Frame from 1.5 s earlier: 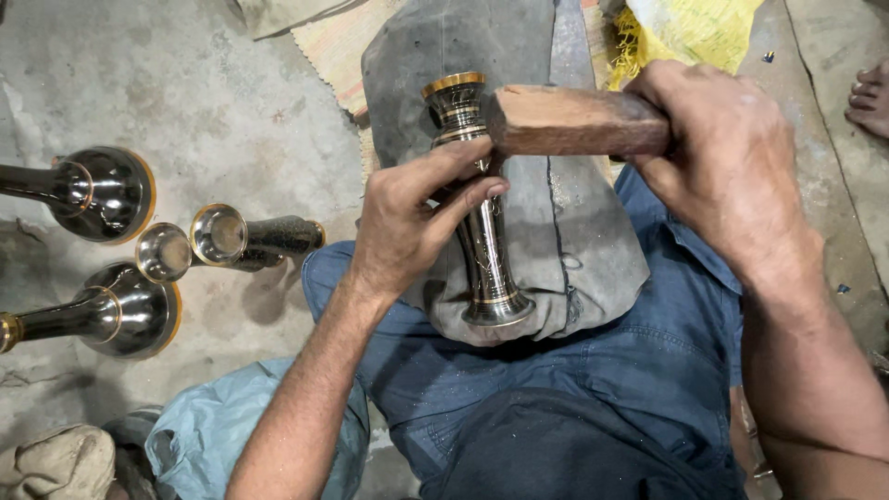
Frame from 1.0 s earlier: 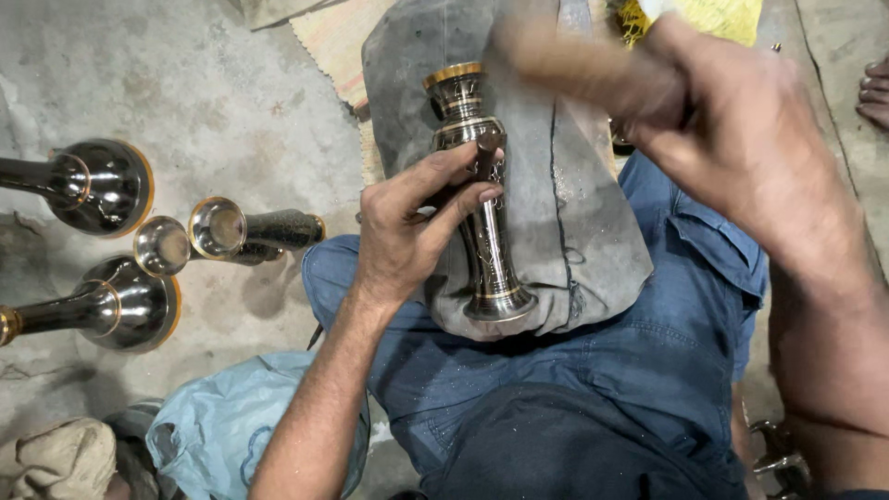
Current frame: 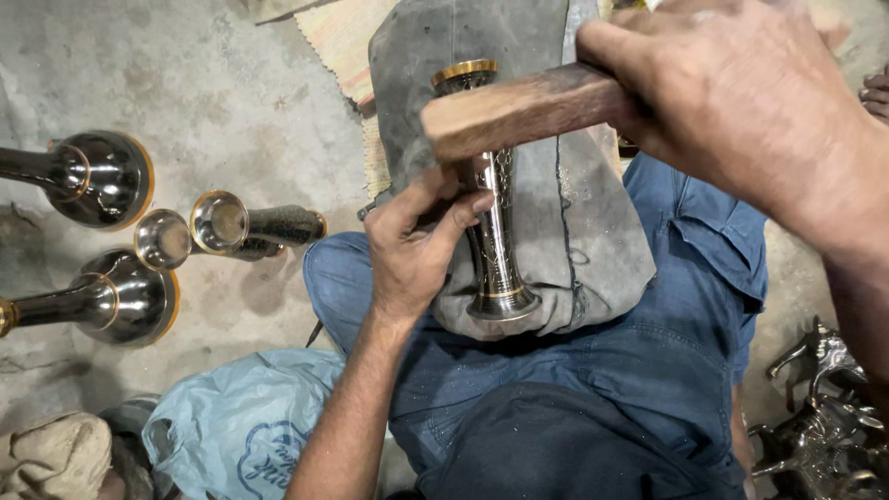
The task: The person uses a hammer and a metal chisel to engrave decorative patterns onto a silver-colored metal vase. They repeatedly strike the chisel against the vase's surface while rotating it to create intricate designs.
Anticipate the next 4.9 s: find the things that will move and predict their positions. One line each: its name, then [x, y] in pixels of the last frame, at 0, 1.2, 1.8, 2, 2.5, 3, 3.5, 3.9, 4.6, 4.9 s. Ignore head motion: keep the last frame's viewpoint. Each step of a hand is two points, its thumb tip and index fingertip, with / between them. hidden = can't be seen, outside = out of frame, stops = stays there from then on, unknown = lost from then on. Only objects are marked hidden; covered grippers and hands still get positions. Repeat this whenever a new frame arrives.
wooden block mallet: [535, 108] [486, 84] [561, 68] [602, 83] [629, 185] [644, 205] [669, 183] [634, 239] [578, 161] [583, 68]
metal chisel: [451, 187] [454, 193] [478, 173] [509, 169] [538, 194] [553, 223] [544, 203] [548, 224] [477, 198] [481, 169]
left hand: [485, 203]/[465, 173] [480, 196]/[455, 175] [506, 195]/[487, 163] [520, 202]/[505, 160] [537, 222]/[554, 179] [534, 241]/[562, 213] [525, 226]/[550, 186] [525, 241]/[555, 214] [493, 216]/[493, 178] [485, 207]/[475, 171]
right hand: [602, 103]/[620, 66] [588, 77]/[585, 26] [627, 119]/[633, 60] [643, 149]/[662, 102] [649, 193]/[668, 182] [645, 185]/[674, 185] [643, 180]/[673, 174] [657, 174]/[693, 185] [645, 161]/[664, 130] [627, 124]/[638, 71]

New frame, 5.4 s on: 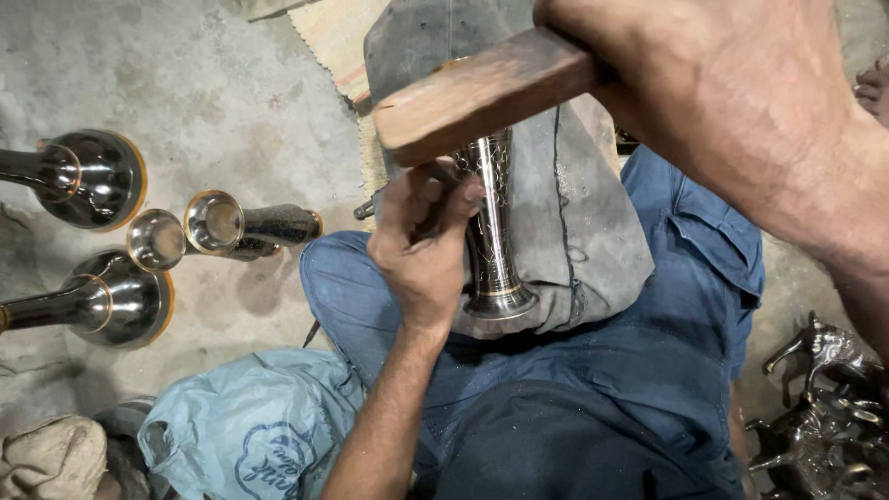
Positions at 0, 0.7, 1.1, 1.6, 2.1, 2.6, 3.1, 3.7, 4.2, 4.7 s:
wooden block mallet: [493, 94] [504, 87] [611, 70] [616, 155] [714, 220] [677, 211] [736, 205] [626, 199] [588, 147] [538, 105]
metal chisel: [439, 187] [451, 180] [511, 167] [521, 181] [558, 204] [530, 191] [546, 203] [531, 201] [484, 175] [451, 154]
left hand: [471, 189]/[435, 173] [491, 185]/[465, 156] [517, 200]/[510, 152] [526, 207]/[531, 162] [537, 228]/[563, 185] [516, 217]/[538, 183] [523, 222]/[551, 186] [511, 217]/[536, 181] [491, 203]/[488, 158] [477, 178]/[450, 141]
right hand: [570, 57]/[569, 14] [604, 85]/[613, 37] [637, 125]/[658, 89] [647, 147]/[673, 125] [644, 167]/[671, 176] [648, 166]/[675, 178] [664, 164]/[709, 172] [650, 161]/[676, 163] [624, 148]/[657, 104] [607, 111]/[605, 84]

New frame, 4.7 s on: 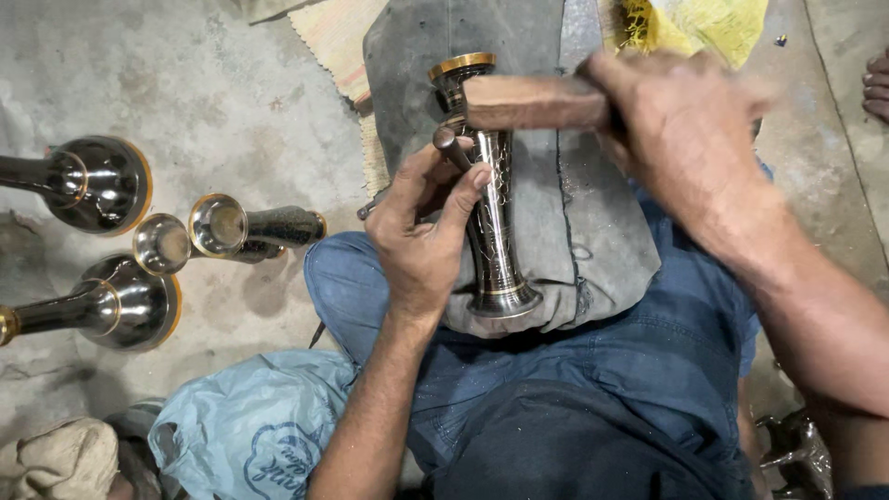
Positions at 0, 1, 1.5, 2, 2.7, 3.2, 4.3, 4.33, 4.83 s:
wooden block mallet: [542, 103] [615, 148] [654, 181] [792, 175] [675, 111] [586, 64] [490, 75] [504, 76] [595, 136]
metal chisel: [454, 154] [520, 170] [537, 183] [547, 189] [511, 163] [490, 161] [458, 162] [461, 165] [452, 160]
left hand: [480, 177]/[452, 141] [533, 196]/[543, 154] [521, 204]/[546, 169] [522, 207]/[551, 169] [502, 193]/[507, 149] [488, 193]/[484, 153] [482, 186]/[463, 151] [482, 187]/[465, 151] [467, 182]/[465, 147]
right hand: [612, 107]/[609, 79] [652, 149]/[679, 129] [658, 161]/[702, 157] [685, 138]/[737, 137] [646, 129]/[673, 112] [616, 111]/[636, 57] [491, 151]/[506, 53] [494, 149]/[520, 47] [626, 177]/[632, 112]

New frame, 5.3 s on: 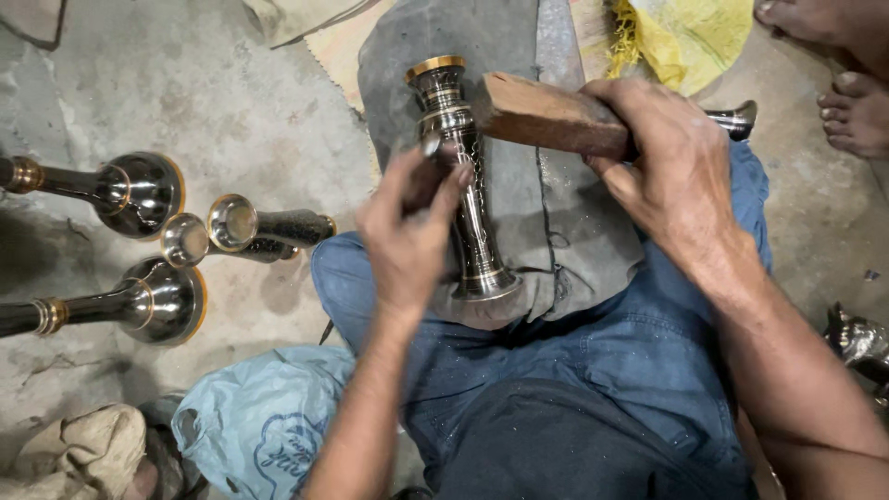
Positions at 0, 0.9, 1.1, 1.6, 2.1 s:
wooden block mallet: [558, 118] [490, 79] [473, 69] [565, 96] [695, 86]
metal chisel: [431, 164] [426, 170] [452, 152] [493, 145] [516, 162]
left hand: [462, 173]/[438, 141] [455, 178]/[428, 169] [470, 171]/[441, 146] [502, 171]/[488, 128] [508, 192]/[517, 144]

